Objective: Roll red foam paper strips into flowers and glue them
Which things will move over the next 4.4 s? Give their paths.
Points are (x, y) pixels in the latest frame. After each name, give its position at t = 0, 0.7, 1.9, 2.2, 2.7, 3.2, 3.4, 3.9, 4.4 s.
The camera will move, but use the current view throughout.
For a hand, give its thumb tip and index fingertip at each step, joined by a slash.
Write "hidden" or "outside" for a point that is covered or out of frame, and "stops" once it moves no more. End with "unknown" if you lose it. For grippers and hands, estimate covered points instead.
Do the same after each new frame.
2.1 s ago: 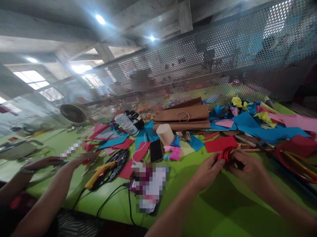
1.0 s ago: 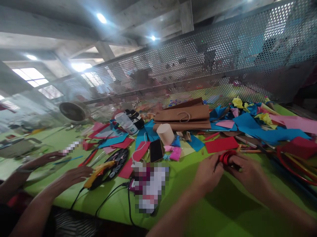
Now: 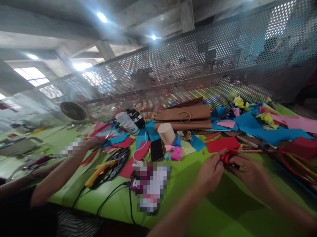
left hand: (222, 162)/(228, 151) (225, 164)/(227, 147) (225, 173)/(227, 146) (231, 172)/(229, 149) (231, 172)/(232, 153) (229, 158)/(230, 154) (225, 157)/(228, 153) (224, 156)/(226, 152) (228, 158)/(229, 153)
right hand: (226, 164)/(227, 168) (228, 162)/(227, 165) (230, 160)/(229, 162) (228, 161)/(227, 161) (227, 161)/(230, 164) (225, 165)/(222, 164) (226, 168)/(220, 164) (228, 165)/(225, 167) (226, 166)/(227, 167)

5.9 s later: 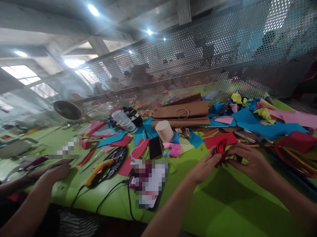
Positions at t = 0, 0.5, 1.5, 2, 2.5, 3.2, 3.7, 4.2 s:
left hand: (224, 154)/(222, 144) (223, 155)/(221, 146) (220, 154)/(220, 149) (218, 151)/(224, 152) (217, 152)/(224, 155) (219, 153)/(223, 155) stops

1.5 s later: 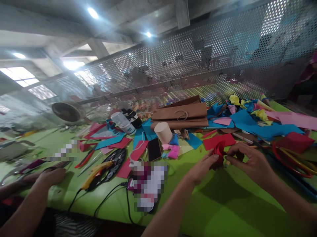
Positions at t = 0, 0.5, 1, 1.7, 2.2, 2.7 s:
left hand: (218, 156)/(219, 151) (216, 153)/(222, 153) (215, 153)/(222, 156) stops
right hand: (227, 156)/(229, 157) (230, 157)/(226, 157) (229, 162)/(223, 163) stops

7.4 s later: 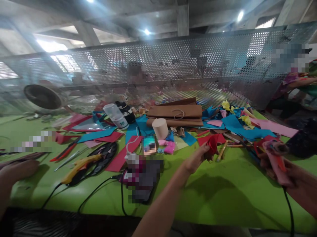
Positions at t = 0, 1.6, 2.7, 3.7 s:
pink hot glue gun: (275, 160) (245, 156) stops
right hand: (278, 164)/(267, 157) (243, 162)/(239, 158) stops

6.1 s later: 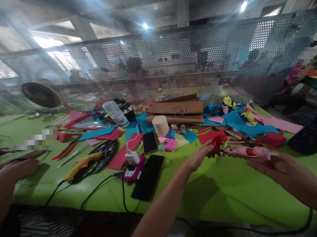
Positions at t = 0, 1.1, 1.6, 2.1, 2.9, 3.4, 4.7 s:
pink hot glue gun: (250, 153) outside hidden hidden (306, 160) stops
left hand: (214, 146)/(219, 145) (215, 143)/(221, 143) (214, 144)/(223, 145) (214, 145)/(224, 147) (215, 146)/(219, 152) (214, 145)/(222, 153) (214, 144)/(224, 147)
right hand: (247, 162)/(245, 160) outside unknown

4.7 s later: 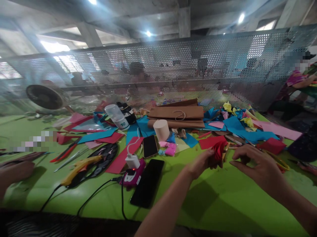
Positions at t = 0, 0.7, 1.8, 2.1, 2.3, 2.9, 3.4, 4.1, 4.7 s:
left hand: (215, 149)/(224, 153) (218, 152)/(220, 157) (218, 153)/(222, 155) (223, 156)/(225, 153) (224, 158)/(225, 153) (224, 163)/(226, 153) (224, 163)/(227, 152) (227, 163)/(228, 153) (223, 165)/(227, 157)
right hand: (232, 160)/(234, 161) (225, 160)/(220, 159) (225, 159)/(224, 162) (226, 160)/(223, 162) (226, 161)/(223, 163) (227, 162)/(223, 164) stops

